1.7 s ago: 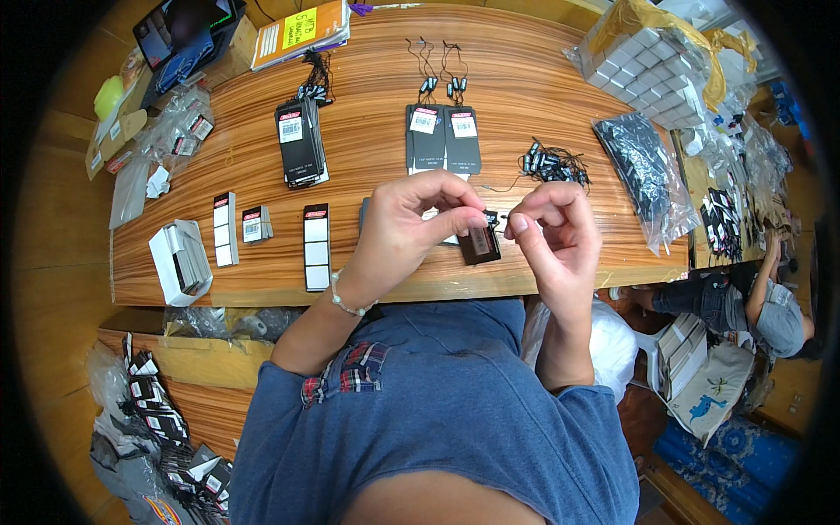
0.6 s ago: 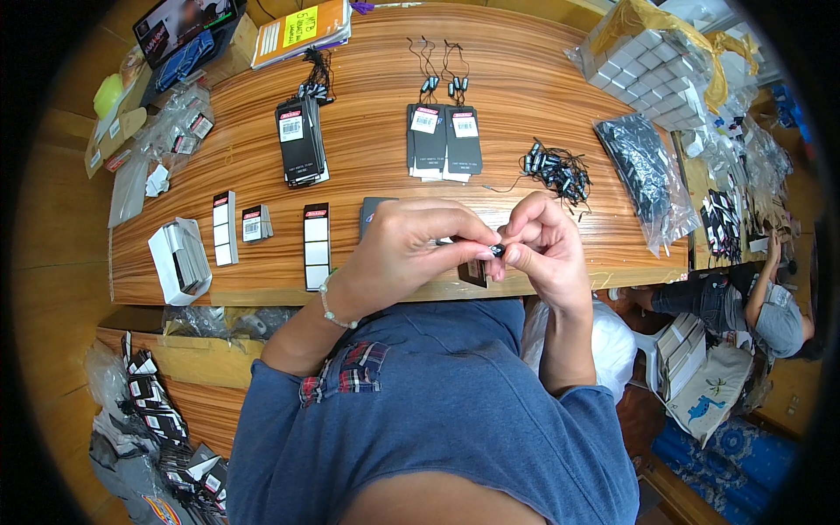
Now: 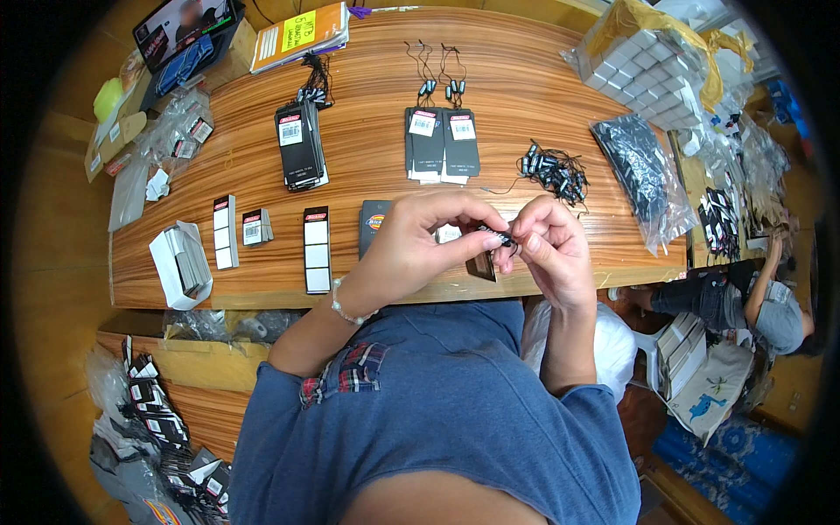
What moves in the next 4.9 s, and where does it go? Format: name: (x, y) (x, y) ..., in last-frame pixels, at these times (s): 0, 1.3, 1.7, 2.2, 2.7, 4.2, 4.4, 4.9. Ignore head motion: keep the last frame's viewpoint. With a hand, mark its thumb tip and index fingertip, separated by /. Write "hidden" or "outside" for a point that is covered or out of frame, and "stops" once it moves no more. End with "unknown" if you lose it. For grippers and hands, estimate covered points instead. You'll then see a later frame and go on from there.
black hang tag bundle with cord: (482, 264) (532, 229) (527, 231) (527, 231) (530, 231) (502, 229) (443, 153) (426, 139)
left hand: (490, 244)/(499, 226) (520, 270)/(524, 263) (510, 288)/(508, 284) (509, 293)/(511, 293) (512, 284)/(517, 276) (505, 205)/(509, 177) (450, 128)/(453, 104) (424, 121)/(421, 106)
right hand: (527, 234)/(521, 229) (587, 245)/(582, 238) (554, 256)/(554, 249) (539, 266)/(539, 263) (539, 267)/(536, 260) (597, 159)/(568, 156) (527, 61)/(505, 72) (448, 27)/(440, 34)

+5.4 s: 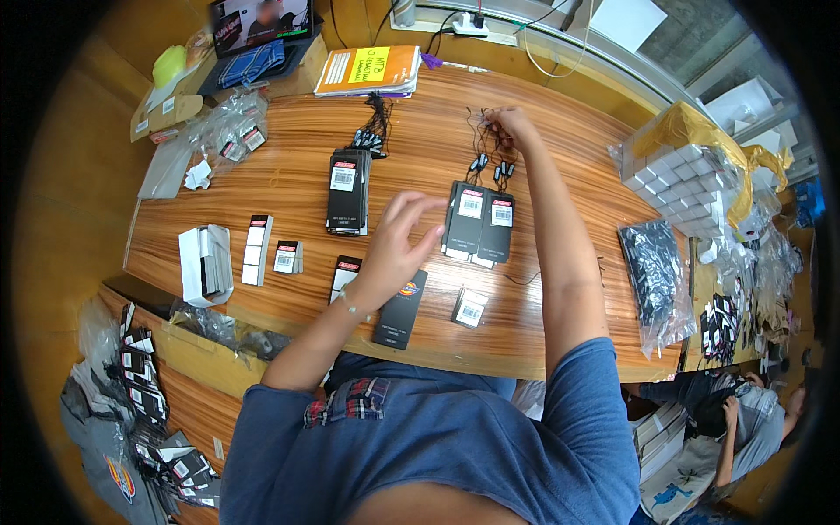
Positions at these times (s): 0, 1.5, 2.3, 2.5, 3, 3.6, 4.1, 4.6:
black hang tag with barcode label: hidden (442, 335) (453, 337) (463, 333) (515, 342) (485, 339) (490, 292) (487, 280)
black cord with plastic seal: hidden hidden (569, 254) (594, 268) (530, 313) (517, 311) (509, 322) (500, 332)
left hand: (440, 231)/(442, 201) (437, 324)/(446, 292) (448, 323)/(454, 298) (455, 322)/(462, 305) (513, 334)/(522, 322) (488, 328)/(497, 317) (477, 288)/(486, 271) (479, 276)/(481, 258)
right hand: (486, 114)/(486, 120) (451, 323)/(468, 302) (559, 253)/(567, 251) (604, 251)/(603, 248) (538, 313)/(531, 305) (598, 325)/(612, 284) (588, 317)/(581, 304) (506, 300)/(518, 281)

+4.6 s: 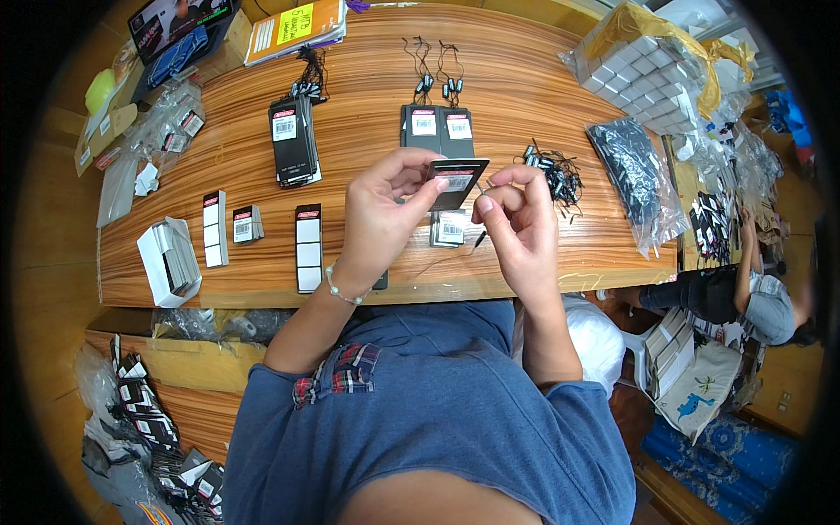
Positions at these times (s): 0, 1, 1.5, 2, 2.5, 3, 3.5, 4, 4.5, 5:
black hang tag with barcode label: (454, 184) (469, 182) (464, 191) (461, 189) (451, 182) (461, 185) (463, 186) (438, 161) (427, 156) (428, 158)
left hand: (444, 181)/(441, 161) (455, 197)/(461, 177) (452, 200)/(465, 179) (452, 201)/(463, 180) (445, 183)/(447, 160) (452, 187)/(456, 169) (458, 196)/(466, 175) (445, 200)/(463, 183) (455, 219)/(471, 213) (448, 214)/(469, 208)
right hand: (481, 201)/(488, 178) (475, 192)/(486, 196) (481, 198)/(497, 191) (481, 189)/(504, 189) (478, 195)/(502, 191) (475, 186)/(497, 185) (484, 186)/(506, 187) (482, 183)/(482, 167) (483, 187)/(478, 186) (487, 191)/(480, 183)

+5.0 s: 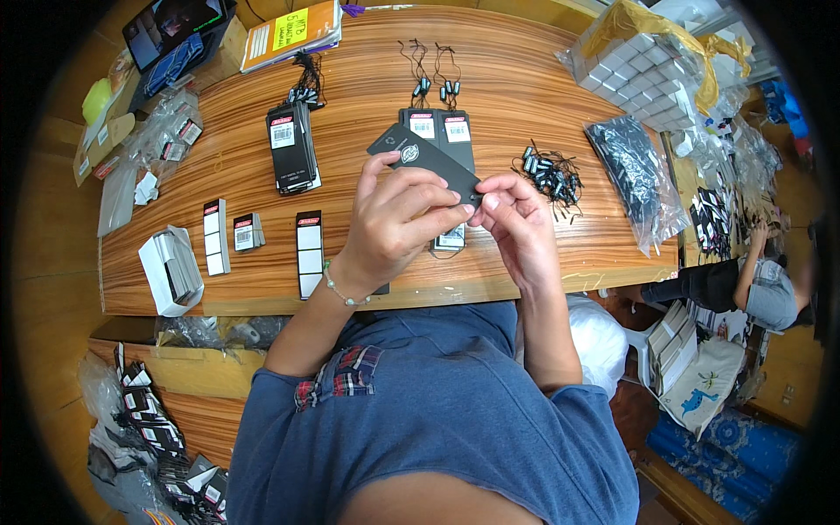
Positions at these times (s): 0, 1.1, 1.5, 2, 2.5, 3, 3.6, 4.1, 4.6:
black hang tag with barcode label: (427, 163) (451, 205) (543, 228) (505, 261) (491, 241) (469, 232) (470, 239) stops
black cord with plastic seal: hidden (479, 244) (523, 219) (502, 237) hidden hidden hidden hidden hidden
narrow tag with white panels: (310, 255) (310, 255) (310, 255) (310, 255) (306, 257) (360, 243) (457, 221) (455, 213) (468, 208)
black Dickies logo tag: hidden hidden (377, 235) (373, 243) (372, 204) (372, 204) (372, 204) (372, 204) hidden
left hand: (448, 218)/(469, 212) (453, 237)/(464, 231) (377, 231)/(374, 188) (368, 237)/(356, 195) (312, 265)/(304, 207) (363, 224)/(352, 187) (454, 225)/(457, 189) (450, 220)/(457, 198) (453, 229)/(471, 211)
right hand: (487, 195)/(480, 186) (560, 163)/(556, 161) (579, 189)/(586, 165) (544, 205)/(548, 196) (550, 202)/(556, 191) (495, 222)/(502, 206) (478, 215)/(491, 196) (481, 215)/(498, 190) (484, 210)/(493, 178)

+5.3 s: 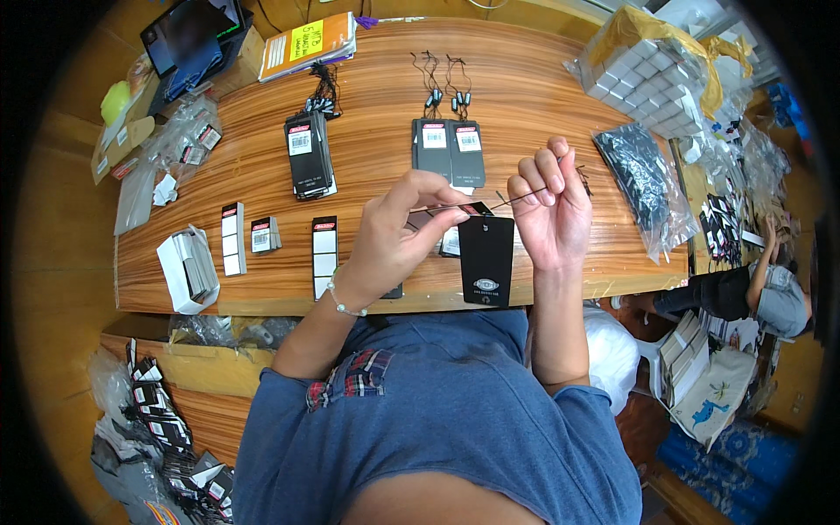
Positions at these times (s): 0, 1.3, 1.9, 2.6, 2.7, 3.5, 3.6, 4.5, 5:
black hang tag with barcode label: (487, 260) (460, 226) (460, 233) (441, 261) (439, 264) (474, 239) (465, 252) (467, 149) (463, 155)
black cord with plastic seal: (505, 203) (470, 214) (458, 201) (461, 231) (460, 234) (520, 178) (532, 180) (489, 85) (466, 95)
narrow tag with white panels: (444, 207) (476, 188) hidden hidden hidden hidden hidden hidden hidden
left hand: (460, 215)/(458, 209) (471, 222)/(458, 208) (462, 212)/(457, 191) (448, 235)/(452, 221) (448, 237)/(453, 223) (466, 234)/(469, 191) (470, 240)/(479, 205) (470, 135)/(465, 115) (464, 141)/(449, 111)
right hand: (579, 151)/(567, 152) (593, 164)/(576, 158) (495, 209)/(494, 190) (470, 232)/(479, 219) (471, 233)/(479, 221) (522, 186)/(505, 188) (536, 181)/(518, 183) (533, 15)/(516, 22) (475, 24)/(464, 36)

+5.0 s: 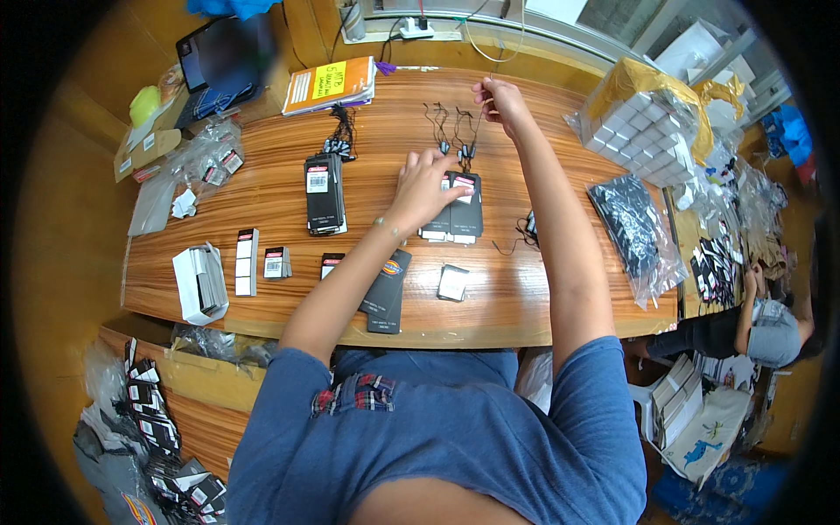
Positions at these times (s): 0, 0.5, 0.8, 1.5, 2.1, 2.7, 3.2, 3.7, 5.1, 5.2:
black Dickies logo tag: (386, 285) (386, 285) (386, 285) (379, 277) (444, 300) (461, 296) (494, 317) (478, 281) (468, 256) (479, 244)
small barcode tag: (453, 282) (453, 282) (453, 282) (457, 283) (443, 289) (457, 289) (500, 314) (481, 272) (471, 257) hidden
black cord with plastic seal: hidden hidden hidden hidden hidden (568, 235) (518, 274) (532, 262) (483, 309) (484, 309)
left hand: (467, 193)/(456, 163) (370, 285)/(362, 261) (378, 282)/(374, 243) (379, 270)/(380, 246) (434, 295)/(436, 265) (449, 289)/(453, 267) (492, 309)/(500, 298) (471, 274)/(474, 251) (468, 261)/(480, 245) (465, 262)/(478, 246)
right hand: (485, 79)/(474, 91) (469, 97)/(466, 98) (477, 109)/(474, 102) (461, 281)/(461, 264) (463, 280)/(473, 262) (580, 221)/(582, 214) (535, 248)/(539, 241) (545, 254)/(549, 245) (489, 250)/(499, 240) (487, 250)/(493, 235)

